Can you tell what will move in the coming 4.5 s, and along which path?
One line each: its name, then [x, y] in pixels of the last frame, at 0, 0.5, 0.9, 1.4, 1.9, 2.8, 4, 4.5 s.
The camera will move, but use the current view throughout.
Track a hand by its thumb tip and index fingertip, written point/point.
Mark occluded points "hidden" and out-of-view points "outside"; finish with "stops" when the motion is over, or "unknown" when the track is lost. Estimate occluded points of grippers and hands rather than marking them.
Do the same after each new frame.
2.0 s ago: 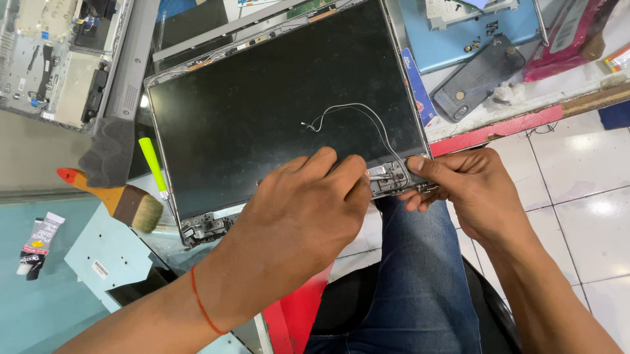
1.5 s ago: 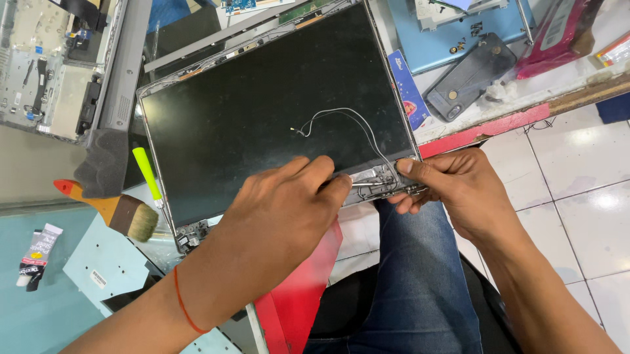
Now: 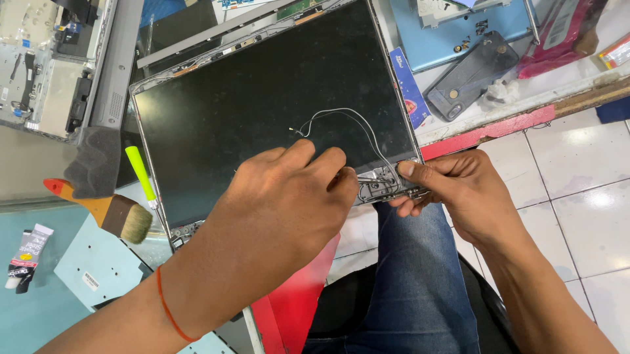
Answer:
laptop screen assembly: [273, 118] [273, 119] [274, 120] [276, 118] [266, 130] stops
thin metal spatula: [362, 180] [331, 159] [311, 185] [326, 228] outside outside outside outside
epoxy tube with white cap: [29, 254] [29, 254] [29, 254] [29, 254] [29, 254] [29, 254] outside outside
left hand: [313, 183]/[322, 199] [356, 173]/[339, 208] [334, 186]/[334, 196] [288, 224]/[304, 219] outside outside outside outside
right hand: [401, 165]/[394, 187] [401, 166]/[396, 189] [400, 165]/[394, 188] [405, 162]/[399, 188] [413, 214]/[409, 240] outside outside outside

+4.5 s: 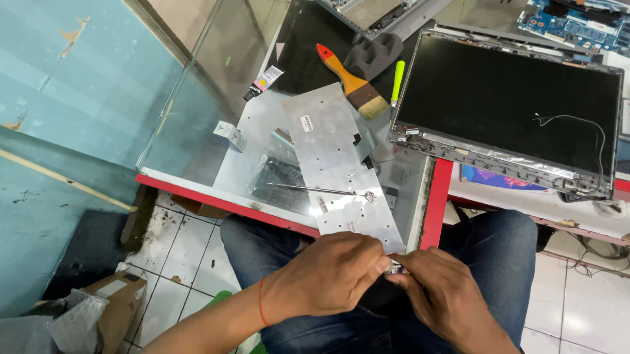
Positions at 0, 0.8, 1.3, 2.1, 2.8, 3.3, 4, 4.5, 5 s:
thin metal spatula: [318, 190] [318, 190] [318, 190] [318, 190] [323, 192] [333, 213] [338, 219] [338, 221] [343, 223]
epoxy tube with white cap: [396, 266] [385, 231] [383, 224] [404, 209] [407, 213] [412, 211] [406, 209] stops
small white tube cap: hidden hidden [367, 217] [341, 171] [331, 169] stops
left hand: [382, 263]/[367, 269] [365, 223]/[358, 228] [366, 210]/[345, 219] [337, 174]/[338, 168] [309, 191]/[308, 203] [329, 230]/[338, 217] [336, 236]/[342, 224] stops
right hand: [390, 277]/[391, 262] [377, 238]/[380, 235] [376, 229]/[383, 227] [394, 215]/[393, 220] [398, 218]/[403, 209] [401, 217]/[405, 210] [394, 214]/[399, 210] stops

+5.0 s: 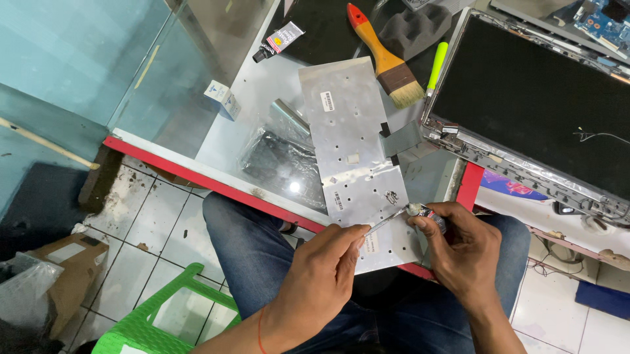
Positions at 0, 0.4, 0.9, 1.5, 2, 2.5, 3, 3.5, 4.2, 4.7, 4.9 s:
thin metal spatula: [372, 228] [360, 204] [360, 205] [353, 191] [347, 190] stops
epoxy tube with white cap: [427, 213] [442, 216] [432, 218] [435, 216] [436, 222] [455, 247] [499, 291] [473, 349] [425, 214] [404, 155] [358, 93]
small white tube cap: [352, 158] [352, 158] [352, 158] [352, 158] [410, 209] [440, 238] [466, 280] [434, 248] [394, 207] [349, 124] [335, 98]
left hand: [361, 244]/[370, 232] [344, 214]/[355, 202] [346, 212]/[358, 203] [351, 184]/[352, 173] [414, 219]/[419, 204] [452, 245]/[446, 237] [484, 287]/[446, 279] [479, 347]/[449, 328] [393, 214]/[397, 212] [358, 162]/[360, 137] [272, 62]/[257, 43]
right hand: [416, 216]/[424, 214] [429, 219]/[436, 216] [423, 222]/[425, 220] [427, 222]/[429, 216] [420, 227]/[424, 218] [450, 252]/[454, 247] [467, 295]/[459, 287] [465, 326]/[441, 345] [410, 226]/[393, 200] [397, 130]/[374, 162] [358, 80]/[357, 84]

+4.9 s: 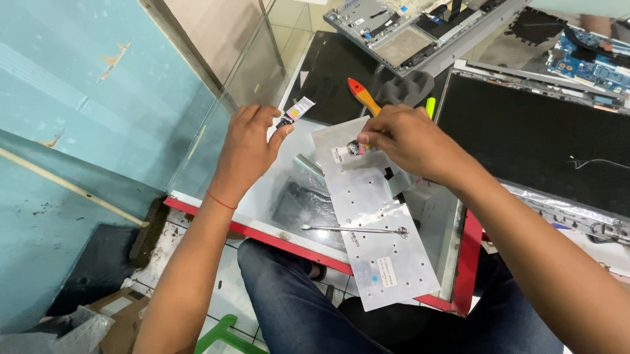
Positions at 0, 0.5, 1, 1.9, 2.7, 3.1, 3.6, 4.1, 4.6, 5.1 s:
thin metal spatula: [354, 229] [354, 229] [354, 229] [354, 229] [354, 229] [354, 229] [370, 230] [377, 230] [377, 232] [368, 238]
epoxy tube with black cap: [295, 111] [334, 138] [443, 304] [419, 264] [424, 246] [435, 239] [438, 264] stops
small black tube cap: [282, 124] [310, 139] hidden hidden [383, 223] [362, 188] stops
left hand: [293, 130]/[280, 117] [314, 146]/[314, 136] [418, 297]/[395, 304] [412, 256]/[389, 259] [387, 212]/[364, 230] [360, 192]/[362, 187] [358, 231]/[354, 236] [344, 229]/[360, 232] [352, 238]/[367, 228] [344, 247]/[372, 234]
right hand: [361, 137]/[362, 140] [356, 149]/[354, 112] [427, 314]/[428, 311] [417, 278]/[419, 270] [424, 259]/[432, 248] [432, 252]/[438, 238] [437, 259]/[431, 258] [433, 266]/[427, 263] stops

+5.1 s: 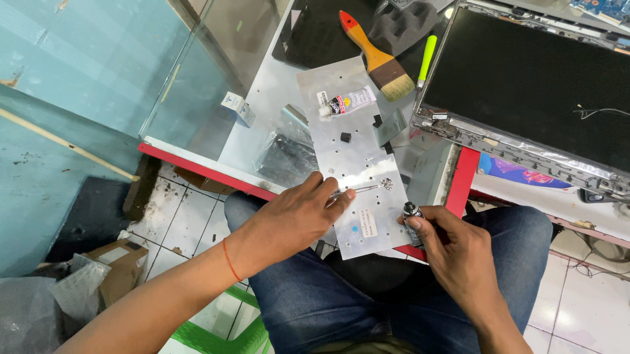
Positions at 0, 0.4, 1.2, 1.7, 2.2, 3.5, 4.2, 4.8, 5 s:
thin metal spatula: [345, 192] [347, 182] [345, 196] [343, 197] [347, 198] [344, 175] stops
epoxy tube with black cap: [413, 222] [412, 219] [421, 203] [416, 202] [415, 201] [435, 209] [416, 217] [434, 225] [435, 233]
small black tube cap: [345, 137] [345, 137] [345, 137] [345, 137] [345, 137] [345, 137] [408, 201] [426, 223] [427, 230]
left hand: [321, 201]/[350, 188] [328, 199]/[343, 183] [342, 214]/[360, 200] [343, 217]/[358, 198] [342, 217]/[357, 199] [336, 162]/[344, 157] [402, 207]/[409, 199] [420, 223]/[411, 223] [420, 228]/[413, 227]
right hand: [412, 222]/[409, 219] [411, 221]/[409, 218] [418, 205]/[417, 209] [415, 204]/[417, 207] [413, 203]/[414, 209] [435, 207]/[432, 207] [422, 222]/[407, 219] [431, 235]/[431, 220] [432, 241]/[429, 241]

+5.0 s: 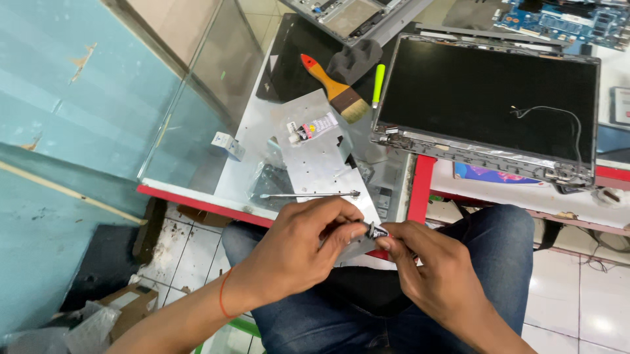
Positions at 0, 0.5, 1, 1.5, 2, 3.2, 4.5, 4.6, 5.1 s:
thin metal spatula: [309, 195] [309, 195] [309, 195] [309, 195] [309, 195] hidden [323, 193] stops
epoxy tube with black cap: [380, 233] [392, 246] [405, 320] [388, 292] [413, 308] [329, 172] [304, 152] stops
small black tube cap: [368, 230] [369, 239] [383, 309] [369, 279] [383, 295] hidden [280, 143] stops
left hand: [361, 229]/[357, 229] [359, 238]/[353, 227] [377, 304]/[367, 302] [371, 282]/[351, 281] [384, 294]/[371, 284] [298, 156]/[296, 174] [307, 199]/[310, 198] [306, 198]/[312, 198] [300, 195]/[318, 194]
right hand: [382, 241]/[382, 242] [387, 250]/[383, 259] [394, 301]/[405, 328] [389, 280]/[400, 303] [395, 289]/[411, 317] [445, 180]/[451, 157] [369, 218]/[368, 208] stops

